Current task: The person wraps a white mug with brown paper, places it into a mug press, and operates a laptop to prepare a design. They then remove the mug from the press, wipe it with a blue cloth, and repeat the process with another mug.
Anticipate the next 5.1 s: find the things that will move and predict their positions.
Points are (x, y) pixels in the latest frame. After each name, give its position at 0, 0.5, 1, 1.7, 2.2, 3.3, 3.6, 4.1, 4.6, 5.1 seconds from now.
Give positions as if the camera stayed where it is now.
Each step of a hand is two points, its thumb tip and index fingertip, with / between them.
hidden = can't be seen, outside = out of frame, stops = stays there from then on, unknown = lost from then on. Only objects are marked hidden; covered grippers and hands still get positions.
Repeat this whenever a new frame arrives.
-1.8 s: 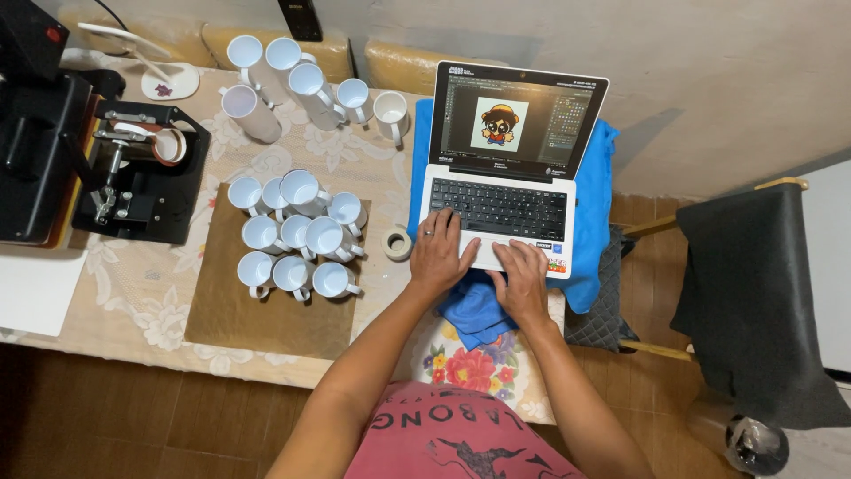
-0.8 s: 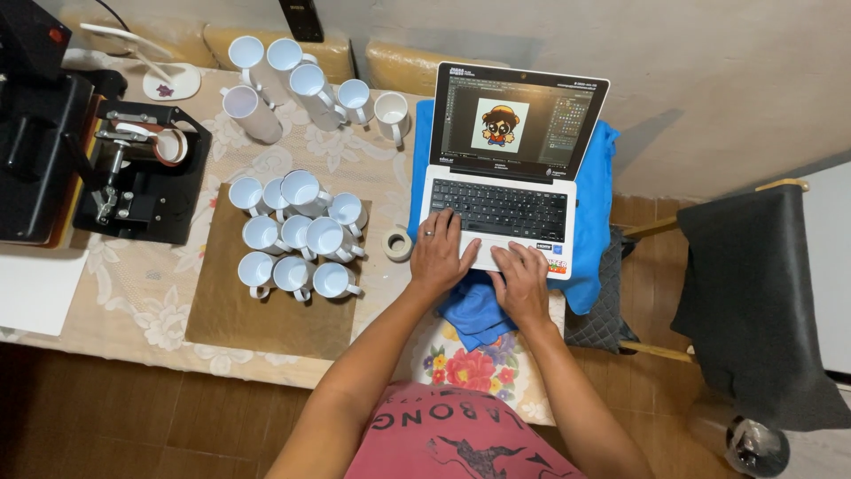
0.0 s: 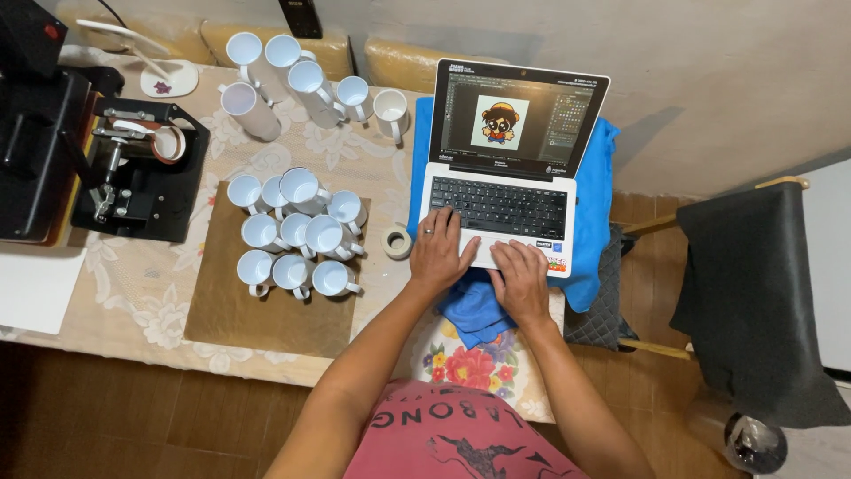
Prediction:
right hand: (487, 266)/(490, 246) (482, 271)/(506, 239) (518, 225)/(551, 196) (481, 267)/(479, 243) (488, 266)/(492, 246) (487, 266)/(499, 242) (488, 265)/(496, 244) (490, 266)/(490, 247) stops

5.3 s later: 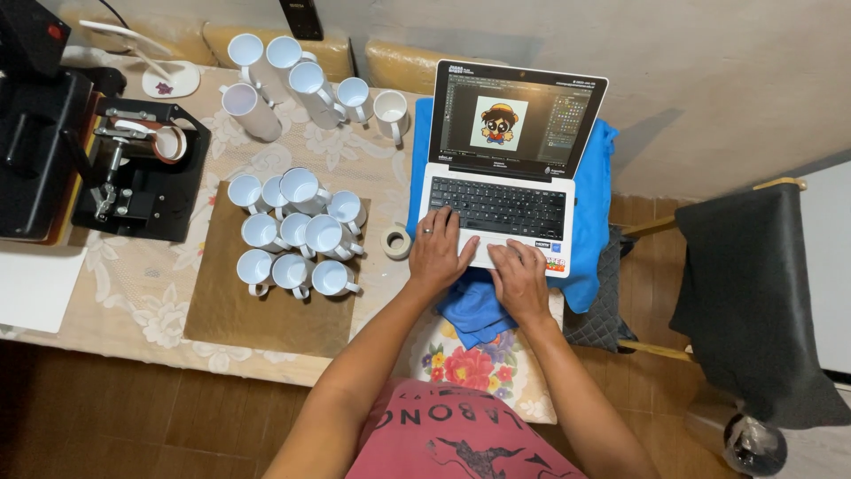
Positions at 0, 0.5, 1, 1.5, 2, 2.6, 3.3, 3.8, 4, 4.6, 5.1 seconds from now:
right hand: (489, 265)/(487, 244) (490, 266)/(488, 245) (494, 264)/(495, 244) (477, 269)/(498, 237) (515, 225)/(549, 201) (518, 226)/(549, 201) (483, 279)/(507, 256) (491, 276)/(516, 255) (491, 277)/(516, 256) (492, 277)/(515, 256) (489, 273)/(504, 252)

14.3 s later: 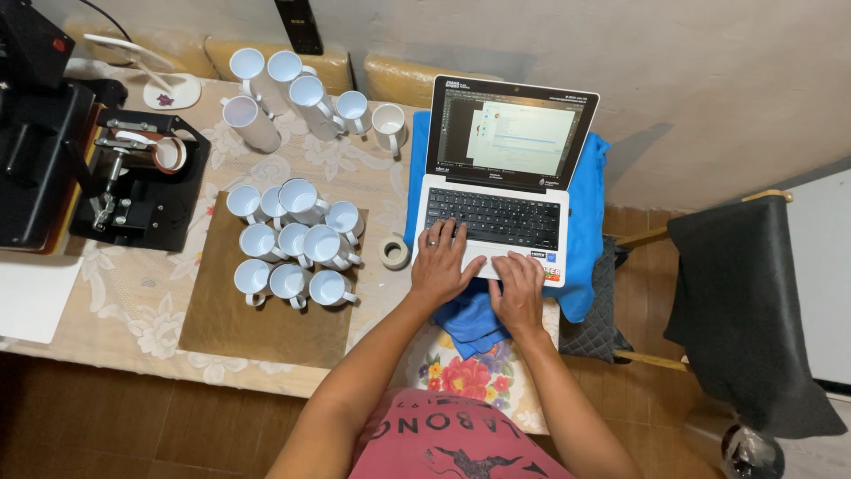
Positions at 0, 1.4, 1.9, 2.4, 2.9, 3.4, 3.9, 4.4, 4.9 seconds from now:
right hand: (491, 277)/(492, 257) (513, 246)/(546, 223) (513, 247)/(546, 221) (508, 249)/(540, 226) (509, 251)/(539, 228) (510, 250)/(539, 229) (506, 250)/(535, 229) (508, 263)/(536, 241) (525, 250)/(555, 226)

